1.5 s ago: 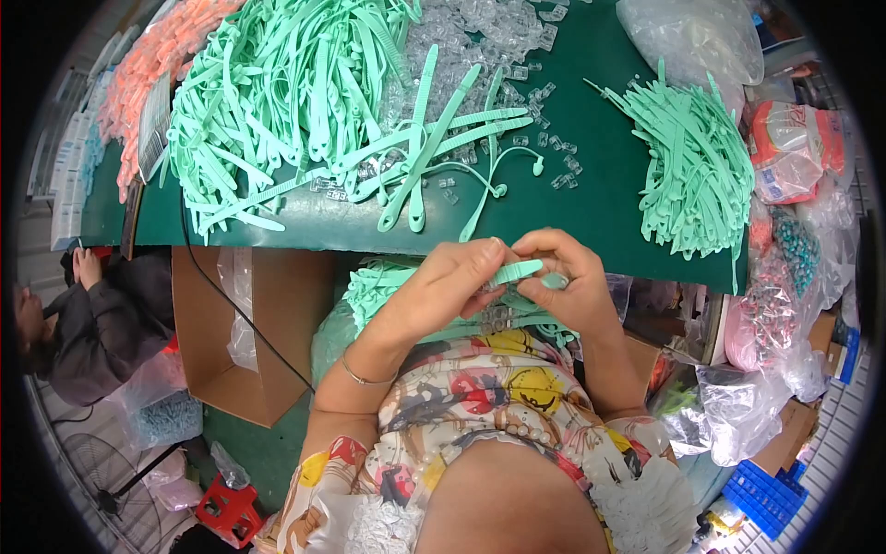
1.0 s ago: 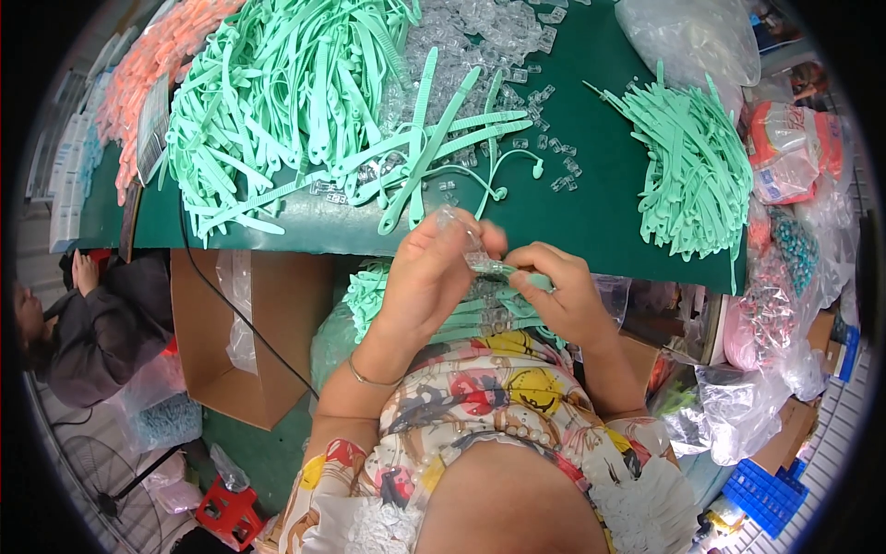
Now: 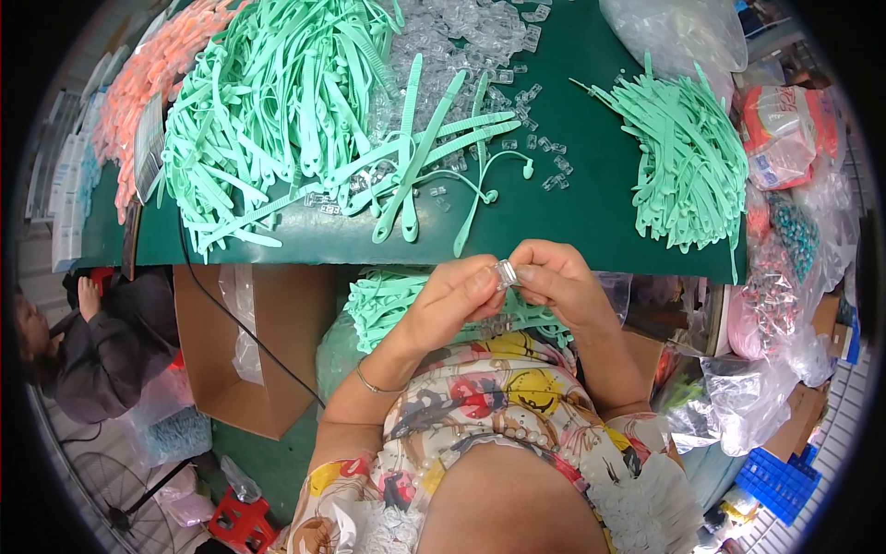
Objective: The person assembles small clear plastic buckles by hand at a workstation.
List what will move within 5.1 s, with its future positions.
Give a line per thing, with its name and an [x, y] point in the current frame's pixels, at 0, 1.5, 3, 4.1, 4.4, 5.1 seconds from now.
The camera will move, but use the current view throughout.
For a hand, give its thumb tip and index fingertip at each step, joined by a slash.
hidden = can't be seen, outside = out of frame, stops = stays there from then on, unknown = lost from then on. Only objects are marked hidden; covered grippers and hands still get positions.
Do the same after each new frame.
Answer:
mint green strap: [518, 276] [510, 277] [516, 268] [525, 309] [521, 290] [546, 301]
clear plastic buckle: [505, 273] [479, 276] [483, 275] hidden hidden [512, 305]
left hand: [488, 274]/[486, 305] [495, 270]/[497, 273] [502, 277]/[489, 269] [506, 289]/[510, 311] [511, 274]/[515, 300] [509, 302]/[517, 312]
right hand: [521, 269]/[513, 278] [505, 291]/[507, 264] [525, 275]/[533, 267] [535, 302]/[539, 322] [514, 299]/[523, 271] [532, 314]/[542, 286]

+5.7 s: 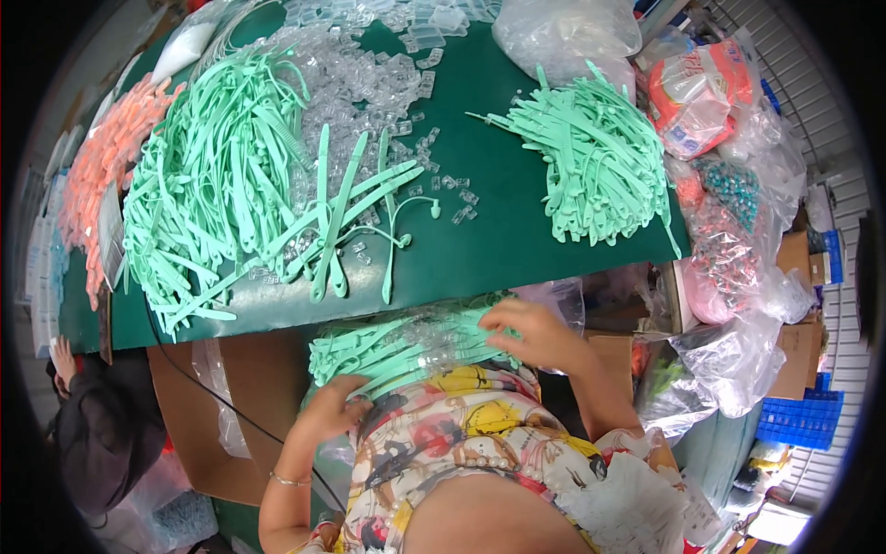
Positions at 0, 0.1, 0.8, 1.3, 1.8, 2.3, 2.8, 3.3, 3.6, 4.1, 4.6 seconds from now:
mint green strap: hidden hidden [631, 82] [510, 209] [505, 177] [581, 266] [531, 294] [476, 279] [447, 293] [443, 308] [434, 303]
mint green strap: [339, 211] [339, 211] [346, 183] [342, 174] hidden hidden hidden hidden hidden hidden hidden
clear plastic buckle: hidden hidden hidden hidden hidden hidden [403, 107] [412, 275] [410, 285] [427, 288] [416, 312]
left hand: [368, 407]/[366, 385] [362, 414]/[360, 390] [353, 195]/[341, 191] [338, 188]/[336, 189] [399, 225]/[394, 200] [402, 133]/[399, 128] [389, 103]/[407, 118] [388, 274]/[412, 287] [386, 278]/[410, 289] [419, 301]/[425, 303] [410, 303]/[422, 301]
right hand: [496, 338]/[492, 326] [524, 270]/[522, 257] [624, 85]/[621, 78] [505, 217]/[499, 203] [589, 145]/[568, 160] [605, 201]/[589, 198] [550, 224]/[517, 213] [441, 295]/[428, 268] [441, 301]/[429, 277] [438, 290]/[441, 285] [436, 315]/[429, 294]

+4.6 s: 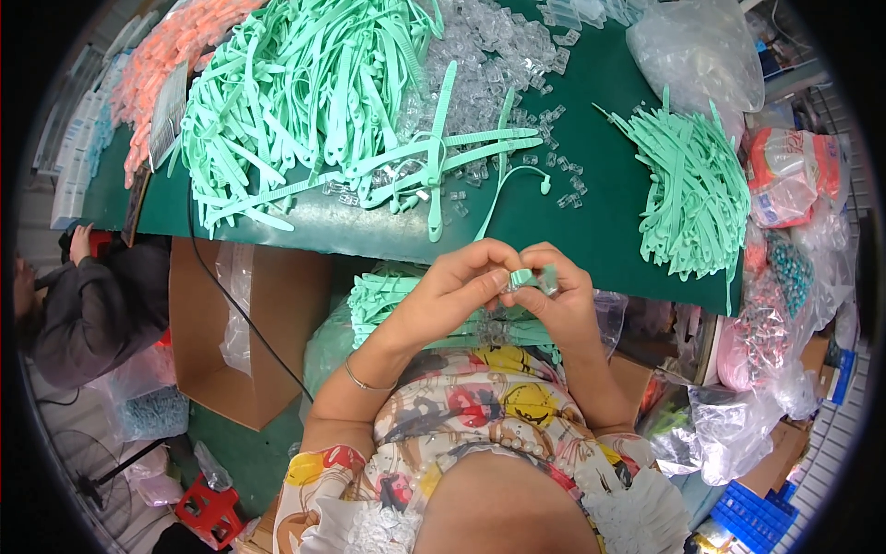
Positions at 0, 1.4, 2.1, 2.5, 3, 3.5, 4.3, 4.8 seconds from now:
mint green strap: [529, 278] [569, 286] [552, 298] [539, 307] [541, 298] [581, 289] [539, 282] [538, 260]
clear plastic buckle: hidden hidden hidden hidden hidden [485, 226] [517, 264] [524, 259]
left hand: [507, 271]/[518, 273] [529, 299]/[512, 285] [511, 303]/[509, 313] [526, 286]/[520, 304] [519, 288]/[519, 308] [488, 242]/[500, 242] [526, 284]/[521, 269] [507, 252]/[512, 281]
right hand: [525, 291]/[523, 267] [543, 280]/[545, 297] [562, 286]/[559, 311] [525, 290]/[536, 272] [533, 297]/[541, 273] [552, 270]/[544, 250] [523, 279]/[527, 267] [552, 262]/[554, 257]

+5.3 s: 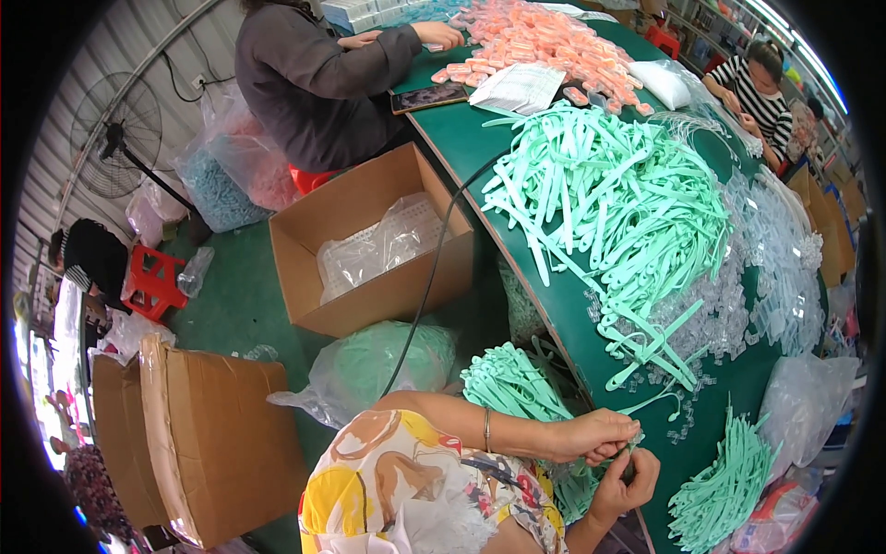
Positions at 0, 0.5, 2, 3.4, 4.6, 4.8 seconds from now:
mint green strap: [634, 443] [632, 427] [625, 452] [616, 471] hidden hidden
left hand: [635, 421]/[618, 442] [634, 410]/[620, 433] [622, 447]/[611, 443] [617, 462]/[596, 470] [543, 425]/[545, 414] [591, 431]/[599, 420]
right hand: [625, 456]/[632, 455] [629, 436]/[641, 430] [610, 452]/[625, 446] [598, 471]/[619, 459] [743, 463]/[751, 462] [740, 459]/[748, 456]

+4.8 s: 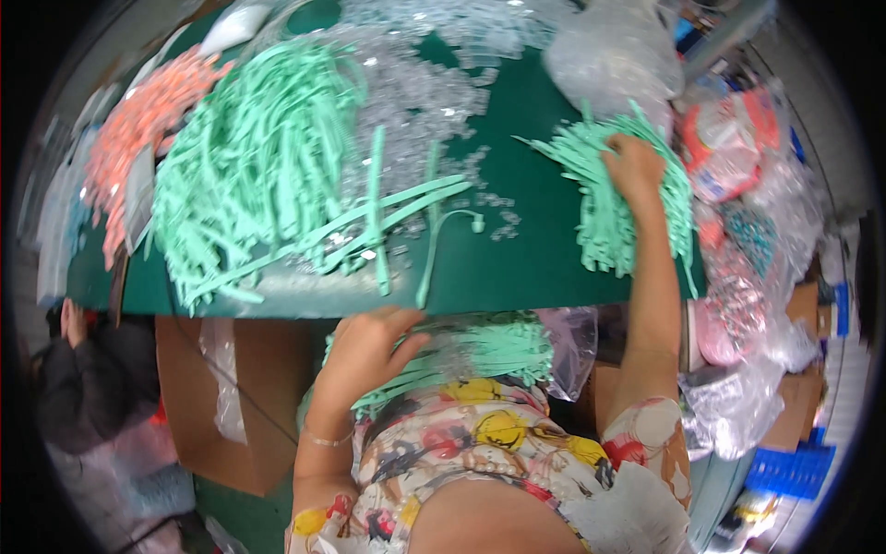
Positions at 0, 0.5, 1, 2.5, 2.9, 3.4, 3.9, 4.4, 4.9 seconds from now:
mint green strap: hidden [753, 150] [679, 155] [591, 279] [536, 292] [513, 307] [502, 313] [505, 319] [503, 320]
mint green strap with thin curled cord: [436, 233] [443, 215] [421, 161] hidden hidden hidden hidden hidden hidden
clear plastic buckle: hidden hidden hidden hidden [501, 267] [462, 296] [460, 309] [455, 312] [450, 311]
left hand: [422, 339]/[418, 321] [443, 242]/[419, 243] [422, 139]/[423, 150] [400, 128]/[406, 125] [478, 275]/[476, 267] [451, 279]/[476, 288] [441, 292]/[461, 306] [436, 296]/[457, 315] [430, 294]/[454, 314]
right hand: [607, 155]/[612, 144] [773, 124]/[763, 112] [678, 142]/[658, 155] [602, 269]/[586, 264] [530, 276]/[518, 266] [497, 305]/[486, 303] [486, 314]/[475, 316] stops

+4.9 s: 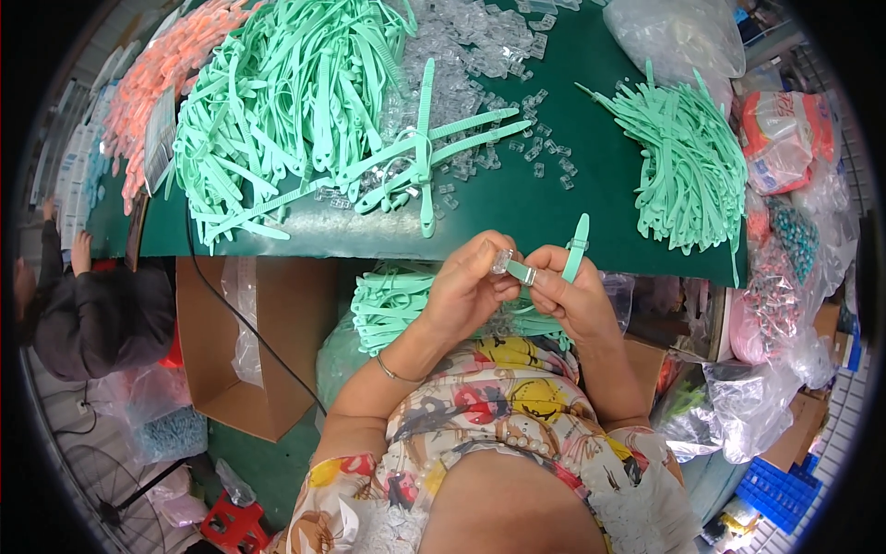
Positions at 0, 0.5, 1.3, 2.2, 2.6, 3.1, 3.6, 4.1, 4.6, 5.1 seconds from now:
mint green strap: [556, 277] [561, 280] [555, 294] [559, 298] [538, 303] [549, 302] [552, 286] [532, 279] [521, 277] [527, 291]
clear plastic buckle: [501, 260] [499, 267] hidden hidden hidden hidden [506, 289] [479, 262] hidden hidden
clear plastic buckle: hidden hidden hidden hidden hidden hidden hidden [446, 236] [486, 241] [509, 276]
left hand: [482, 239]/[505, 264] [515, 265]/[510, 268] [501, 272]/[501, 284] [505, 285]/[500, 277] [518, 299]/[511, 284] [509, 299]/[508, 316] [501, 283]/[507, 295] [461, 236]/[467, 230] [493, 264]/[496, 262] [489, 271]/[494, 299]
right hand: [538, 268]/[527, 273] [538, 268]/[541, 259] [519, 298]/[519, 276] [517, 293]/[516, 275] [525, 285]/[530, 293] [531, 297]/[535, 315] [525, 303]/[530, 271] [529, 277]/[516, 260] [511, 294]/[510, 272] [530, 271]/[518, 278]

